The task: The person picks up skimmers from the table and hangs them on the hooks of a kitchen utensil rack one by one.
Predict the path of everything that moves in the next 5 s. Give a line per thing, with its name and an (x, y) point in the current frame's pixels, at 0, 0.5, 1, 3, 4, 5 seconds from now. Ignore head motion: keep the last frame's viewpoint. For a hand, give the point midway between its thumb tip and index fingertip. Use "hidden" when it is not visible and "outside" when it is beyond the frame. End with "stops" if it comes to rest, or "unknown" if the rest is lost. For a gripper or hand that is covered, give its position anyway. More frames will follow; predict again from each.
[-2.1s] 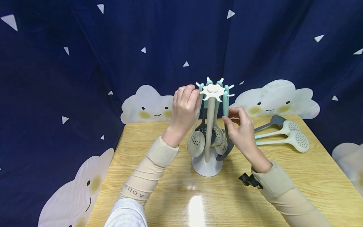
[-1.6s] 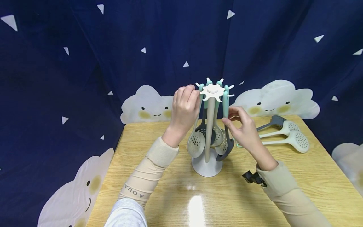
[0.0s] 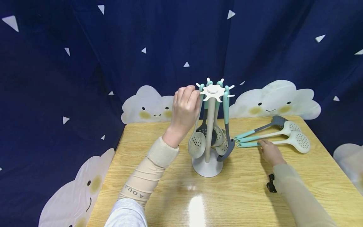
white skimmer with teal handle: (276, 143) (276, 143) (277, 146) (265, 123) (247, 127) (228, 131)
right hand: (261, 145) (260, 146) (261, 149) (261, 120) (245, 121) (227, 126)

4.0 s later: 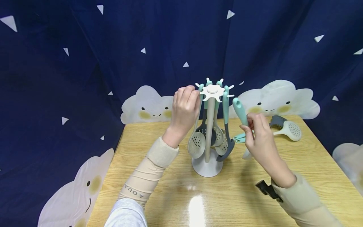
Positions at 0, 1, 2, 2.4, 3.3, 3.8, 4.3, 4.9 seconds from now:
white skimmer with teal handle: (247, 127) (227, 131) (218, 131) (217, 131) (221, 130) stops
left hand: (199, 94) (199, 94) (199, 94) (199, 94) (197, 101) (182, 123) (193, 143) (201, 152)
right hand: (245, 121) (226, 126) (219, 126) (219, 126) (239, 129) (239, 146) (219, 164) (213, 168)

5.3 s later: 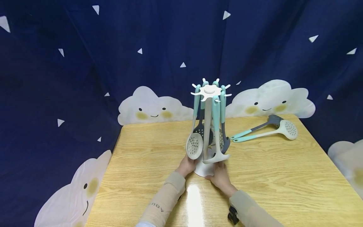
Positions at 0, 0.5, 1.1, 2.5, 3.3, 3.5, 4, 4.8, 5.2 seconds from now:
left hand: (198, 153) (198, 156) (198, 157) (197, 159) (201, 156) (201, 156) (202, 160) (200, 164) (201, 165)

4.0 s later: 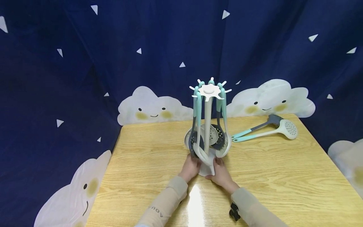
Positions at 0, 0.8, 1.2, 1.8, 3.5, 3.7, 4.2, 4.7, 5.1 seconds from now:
left hand: (201, 160) (200, 164) (201, 165) (202, 168) (204, 171) (202, 170) (185, 152) (180, 115) (186, 103)
right hand: (211, 166) (213, 166) (215, 163) (216, 162) (220, 161) (218, 160) (228, 146) (240, 138) (246, 138)

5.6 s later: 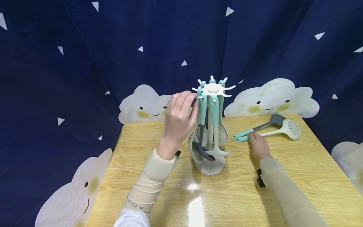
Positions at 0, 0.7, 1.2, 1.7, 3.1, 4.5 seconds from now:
white skimmer with teal handle: (269, 133) (269, 133) (269, 134) (270, 139) (262, 119) (245, 109)
right hand: (251, 140) (253, 140) (252, 140) (253, 143) (251, 112) (241, 98)

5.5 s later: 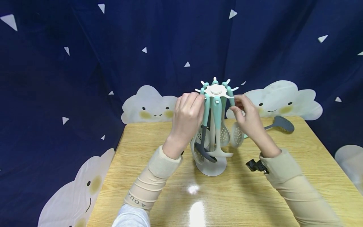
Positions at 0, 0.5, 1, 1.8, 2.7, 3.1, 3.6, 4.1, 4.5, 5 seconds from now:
right hand: (233, 103) (229, 105) (229, 106) (245, 112) (245, 136) (243, 138) (244, 139) (244, 141) stops

